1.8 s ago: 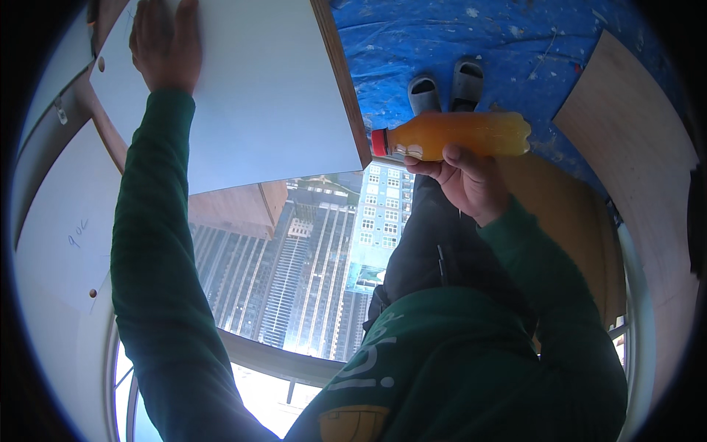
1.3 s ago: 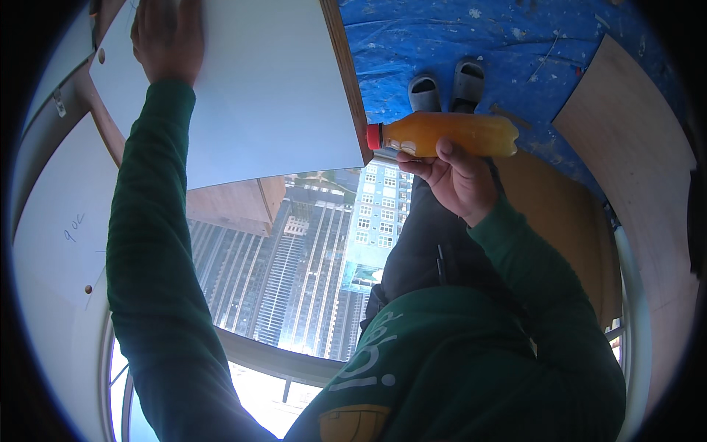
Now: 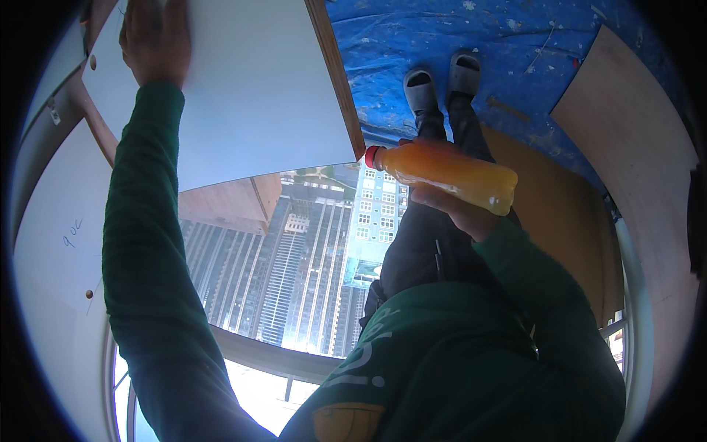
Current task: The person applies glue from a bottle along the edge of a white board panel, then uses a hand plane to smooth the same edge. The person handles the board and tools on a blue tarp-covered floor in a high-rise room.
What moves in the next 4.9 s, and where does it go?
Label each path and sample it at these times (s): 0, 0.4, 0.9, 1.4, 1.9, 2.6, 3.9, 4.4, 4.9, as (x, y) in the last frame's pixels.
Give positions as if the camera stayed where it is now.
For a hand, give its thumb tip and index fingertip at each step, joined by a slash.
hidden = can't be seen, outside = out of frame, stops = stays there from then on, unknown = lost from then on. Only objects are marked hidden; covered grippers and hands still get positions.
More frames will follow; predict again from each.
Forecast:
glue bottle with red cap: (444, 176) (438, 181) (436, 174) (440, 172) (455, 151) (442, 155) (450, 109) (448, 116) (445, 120)
right hand: (414, 197)/(415, 143) (403, 202)/(407, 141) (397, 200)/(401, 134) (402, 198)/(405, 137) (423, 170)/(428, 123) (404, 177)/(409, 116) (459, 111)/(425, 102) (427, 131)/(414, 95) (397, 151)/(403, 80)

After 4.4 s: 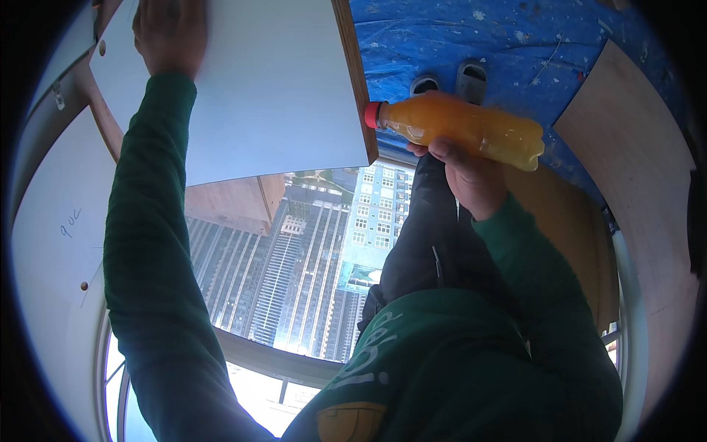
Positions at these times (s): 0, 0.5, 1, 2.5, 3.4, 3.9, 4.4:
glue bottle with red cap: (458, 129) (456, 134) (458, 103) (446, 167) (443, 170) (448, 179) (460, 51)
right hand: (437, 143)/(425, 107) (408, 162)/(417, 92) (404, 148)/(405, 81) (404, 189)/(413, 129) (400, 193)/(404, 133) (409, 201)/(418, 146) (409, 76)/(405, 38)

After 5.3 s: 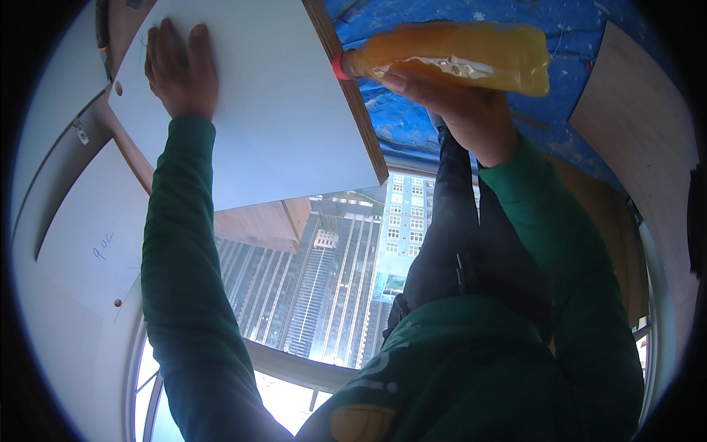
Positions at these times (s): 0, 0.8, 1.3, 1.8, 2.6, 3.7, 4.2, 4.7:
glue bottle with red cap: (446, 57) (452, 206) (455, 196) (456, 156) (444, 103) (446, 54) outside outside
right hand: (399, 85)/(390, 52) (411, 226)/(419, 169) (416, 217)/(421, 163) (414, 176)/(418, 124) (428, 111)/(417, 97) (389, 79)/(394, 37) (373, 1)/outside outside

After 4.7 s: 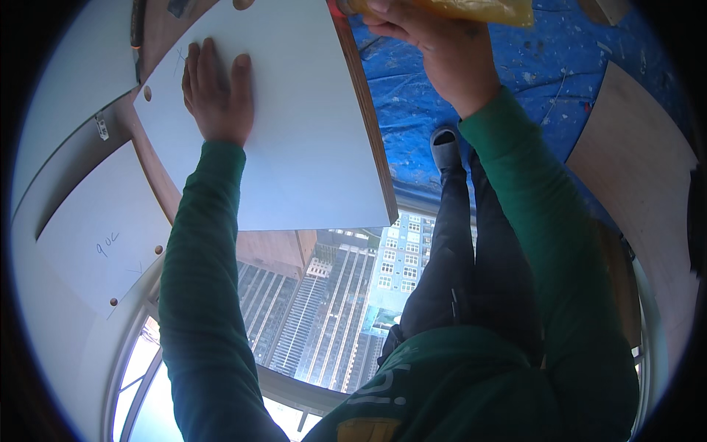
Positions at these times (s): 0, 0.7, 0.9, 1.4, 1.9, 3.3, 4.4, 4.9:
glue bottle with red cap: (442, 8) (456, 212) (457, 173) (456, 228) (463, 152) (524, 185) outside hidden
left hand: (245, 59)/(208, 39) (242, 59)/(207, 39) (239, 62)/(206, 39) (239, 59)/(205, 37) (238, 58)/(207, 38) (253, 58)/(216, 41) (264, 52)/(227, 33) (272, 67)/(232, 77)
right hand: (391, 8)/outside (420, 221)/(425, 181) (418, 187)/(415, 155) (419, 241)/(426, 201) (440, 166)/(431, 148) (519, 180)/(515, 191) outside unknown

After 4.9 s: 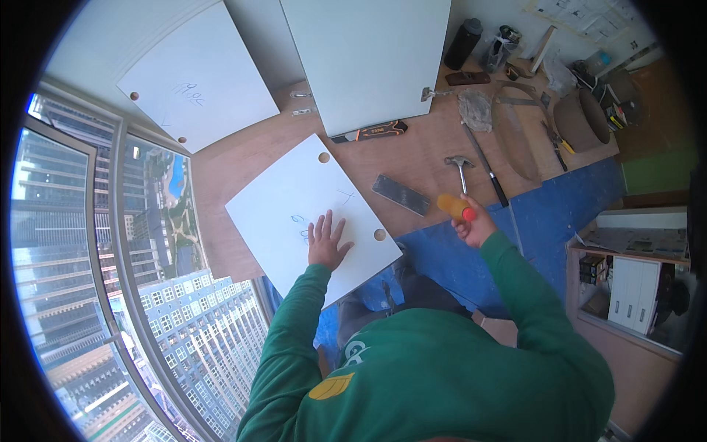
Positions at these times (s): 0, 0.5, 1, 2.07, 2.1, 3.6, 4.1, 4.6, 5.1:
glue bottle with red cap: (455, 208) (450, 177) (454, 179) (451, 182) (452, 181) (457, 134) stops
left hand: (350, 243)/(341, 219) (313, 374)/(302, 378) (362, 367)/(354, 368) (353, 356)/(344, 356) (353, 356)/(344, 356) (351, 377)/(343, 374) (356, 370)/(346, 369) (343, 357)/(347, 360) (269, 295)/(281, 299)
right hand: (464, 192)/(454, 208) (450, 158)/(446, 173) (455, 159)/(449, 172) (465, 158)/(452, 179) (467, 159)/(453, 179) (441, 125)/(450, 124) (445, 133)/(455, 124) (445, 237)/(451, 241) (475, 239)/(477, 236)

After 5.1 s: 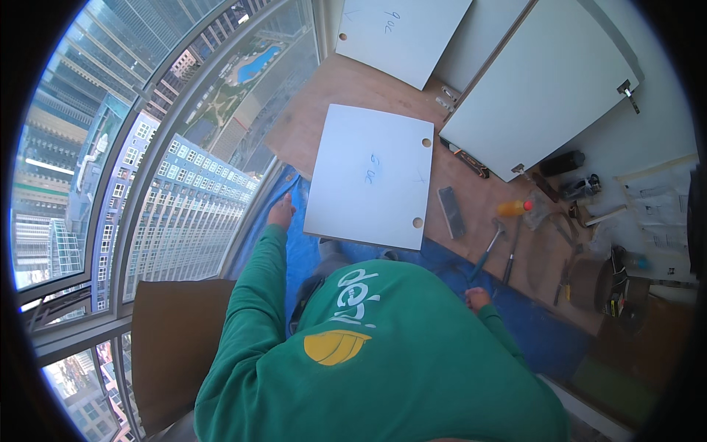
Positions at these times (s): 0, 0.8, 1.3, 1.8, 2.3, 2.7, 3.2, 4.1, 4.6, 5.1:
white cabinet door panel with blue scribble: (370, 175) (378, 180) (389, 176) (407, 170) (416, 162) (438, 183) (431, 142) (469, 209) (461, 212) (484, 210)
left hand: (292, 196)/(293, 209) (338, 185)/(329, 194) (355, 176)/(350, 175) (393, 161)/(385, 156) (401, 165)/(389, 144) (416, 173)/(408, 155) (413, 112)/(420, 101) outside outside outside
right hand: (464, 292)/(465, 292) (447, 312)/(447, 313) (455, 293)/(454, 295) (453, 298)/(453, 300) (475, 251)/(473, 246) (506, 215)/(524, 187) (454, 139)/(465, 125) (505, 244)/(532, 254) (486, 256)/(510, 268) (524, 243)/(542, 245)

